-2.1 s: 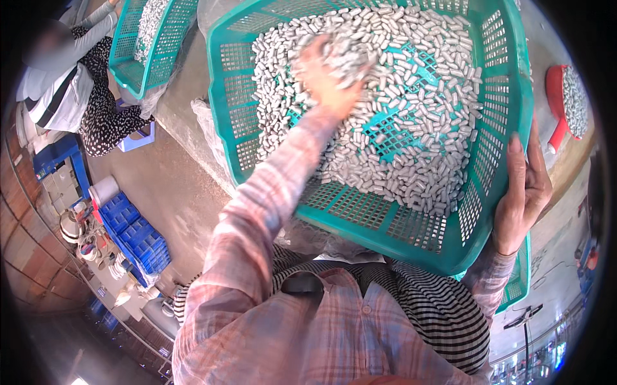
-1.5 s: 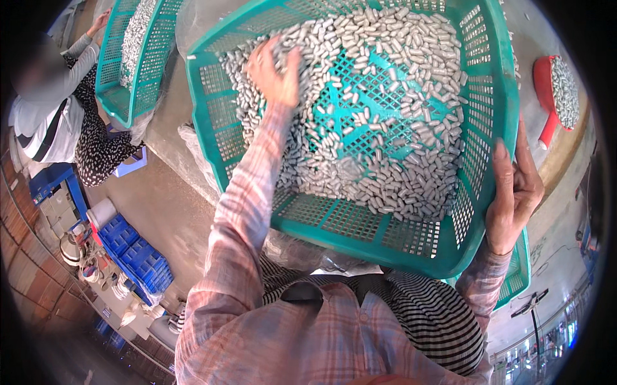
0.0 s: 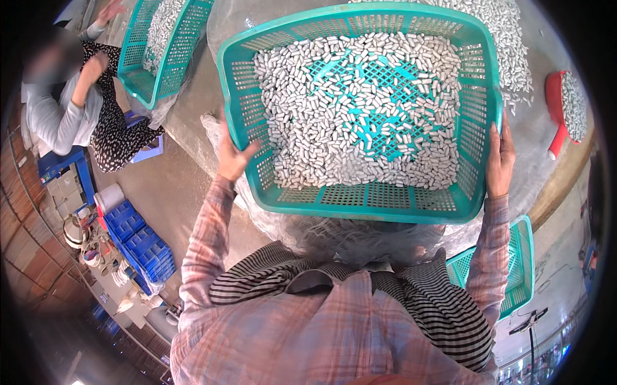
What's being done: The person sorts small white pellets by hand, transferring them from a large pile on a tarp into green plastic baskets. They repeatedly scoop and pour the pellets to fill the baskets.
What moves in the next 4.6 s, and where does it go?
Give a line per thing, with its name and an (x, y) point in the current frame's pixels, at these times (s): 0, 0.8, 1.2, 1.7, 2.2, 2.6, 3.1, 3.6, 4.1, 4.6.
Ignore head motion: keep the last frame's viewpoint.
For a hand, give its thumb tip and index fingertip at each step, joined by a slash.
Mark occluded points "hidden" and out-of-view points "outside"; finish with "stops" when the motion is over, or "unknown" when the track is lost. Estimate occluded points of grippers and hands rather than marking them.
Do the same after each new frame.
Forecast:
green plastic basket: (361, 114) (368, 135) (377, 130) (385, 132) (375, 118) (371, 124) (331, 206) (187, 349) (153, 358) (98, 335)
left hand: (257, 141)/(250, 116) (335, 152)/(319, 104) (415, 227)/(443, 204) (442, 116)/(437, 78) (333, 138)/(347, 112) (268, 184)/(259, 167) (187, 251)/(179, 223) (165, 319)/(160, 303) (180, 372)/(179, 365) (155, 365)/(157, 360)
right hand: (494, 127)/(502, 108) (504, 153)/(519, 125) (512, 144)/(524, 111) (514, 151)/(527, 119) (506, 135)/(518, 113) (495, 145)/(502, 139) (540, 192)/(539, 183) outside (109, 361)/(99, 335) (39, 292)/(41, 276)

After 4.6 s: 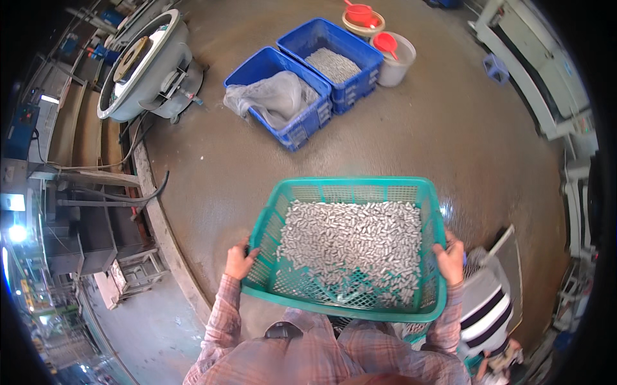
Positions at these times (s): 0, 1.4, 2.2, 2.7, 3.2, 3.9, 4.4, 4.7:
green plastic basket: (347, 248) (367, 46) (350, 54) (311, 106) (229, 259) outside outside outside
left hand: (257, 250)/(251, 238) (368, 92)/(361, 94) (335, 93)/(316, 94) (364, 224)/(365, 228) (378, 292)/(379, 290) outside outside (374, 374)/(384, 366)
right hand: (435, 249)/(435, 229) (342, 14)/(343, 14) (375, 15)/(375, 15) (321, 67)/(327, 69) (216, 238)/(222, 235) outside outside outside

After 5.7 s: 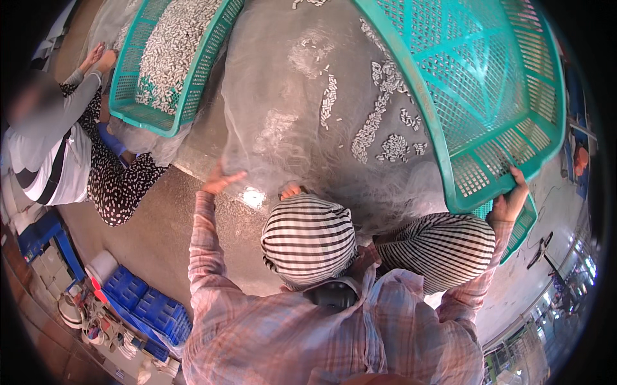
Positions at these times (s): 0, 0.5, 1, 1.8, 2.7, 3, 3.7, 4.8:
green plastic basket: (468, 87) (508, 107) (360, 83) (366, 90) (335, 112) (335, 112) (351, 104) (353, 112)
red plastic scoop: (510, 62) (510, 62) (510, 62) (516, 64) (461, 54) (389, 72) (527, 69) (433, 33)
translucent white mesh sheet: (333, 106) (343, 111) (435, 61) stops
left hand: (244, 172)/(231, 153) (262, 158)/(263, 149) (206, 120)/(173, 106) (352, 87)/(374, 58) (295, 80)/(298, 80) (272, 97)/(275, 89) (442, 79)/(434, 73) (408, 11)/(387, 9)
right hand: (512, 167)/(509, 158) (521, 169)/(519, 158) (446, 145)/(443, 144) (504, 79)/(501, 78) (480, 110)/(483, 101) (433, 84)/(437, 80) (515, 84)/(510, 87) (431, 72)/(429, 68)

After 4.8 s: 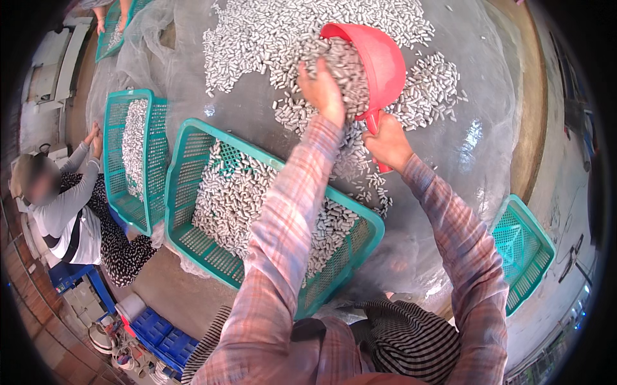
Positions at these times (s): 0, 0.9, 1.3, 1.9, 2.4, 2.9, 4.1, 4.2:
green plastic basket: (268, 218) (275, 221) (240, 213) (238, 205) stops
red plastic scoop: (364, 72) (470, 63) (469, 59) (469, 59) (468, 62) (447, 71) stops
left hand: (320, 57)/(304, 61) (304, 163)/(294, 160) (230, 133)/(227, 135) (324, 103)/(306, 95) (330, 104)/(318, 91) (332, 94)/(321, 85) (304, 93)/(286, 88) (306, 89)/(286, 83)
right hand: (369, 133)/(370, 125) (471, 90)/(475, 100) (402, 121)/(401, 114) (390, 79)/(392, 64) (448, 97)/(457, 68) (392, 80)/(394, 70) (373, 51)/(376, 39) (365, 54)/(371, 40)

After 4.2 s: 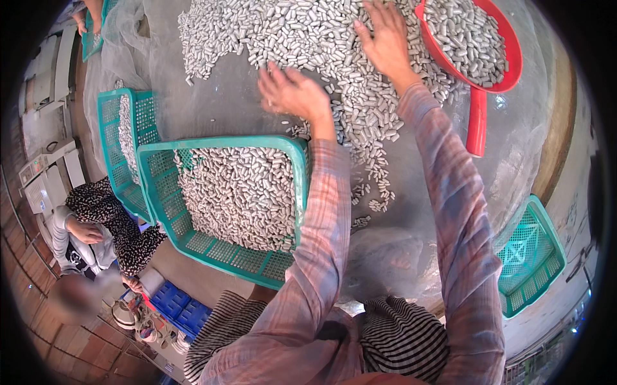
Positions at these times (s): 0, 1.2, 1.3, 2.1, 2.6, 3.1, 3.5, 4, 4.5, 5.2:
red plastic scoop: (469, 45) (469, 45) (469, 45) (469, 45) (473, 40) (507, 64) stops
left hand: (291, 66)/(268, 61) (332, 139)/(325, 119) (339, 123)/(324, 106) outside (368, 147)/(377, 138) (451, 146)/(460, 123) (370, 234)/(375, 226) (392, 249)/(390, 235) (392, 252)/(392, 238) (305, 227)/(284, 187)
right hand: (362, 19)/(369, 2) (392, 83)/(385, 67) (377, 77)/(372, 60) (503, 13)/(494, 1) (486, 55)/(474, 61) (529, 98)/(528, 102) (365, 198)/(350, 187) (319, 123)/(307, 119) (305, 111)/(288, 106) (335, 217)/(319, 219)

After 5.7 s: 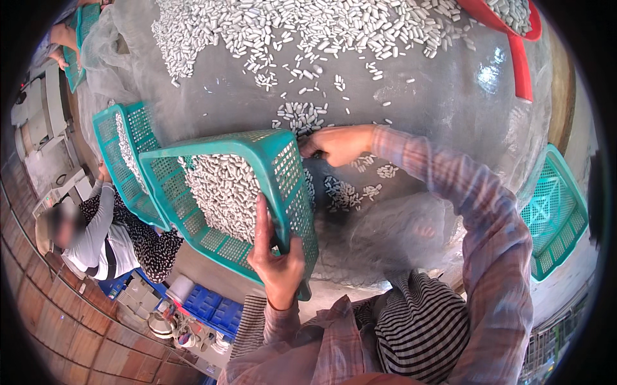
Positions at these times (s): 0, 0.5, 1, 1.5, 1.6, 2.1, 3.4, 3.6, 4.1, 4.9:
green plastic basket: (231, 207) (228, 207) (229, 203) (235, 190) (234, 195) (232, 198) (297, 136) (286, 138) (293, 142) (313, 138)
translucent white mesh sheet: (347, 106) (347, 106) (347, 106) (359, 90) (347, 99) stops
left hand: (287, 242)/(254, 198) (299, 234)/(275, 191) (307, 237)/(287, 194) (317, 219)/(298, 176) (313, 217)/(293, 175) (320, 205)/(299, 164) (173, 171)/(166, 156) (201, 212)/(188, 214) (185, 207)/(168, 189) (310, 128)/(298, 94)
right hand: (323, 149)/(297, 150) (292, 60)/(274, 58) (309, 47)/(282, 41) outside (298, 1)/outside (367, 61)/(362, 22) (458, 134)/(451, 123) (451, 135)/(442, 124) (449, 150)/(439, 137) (452, 161)/(473, 115)

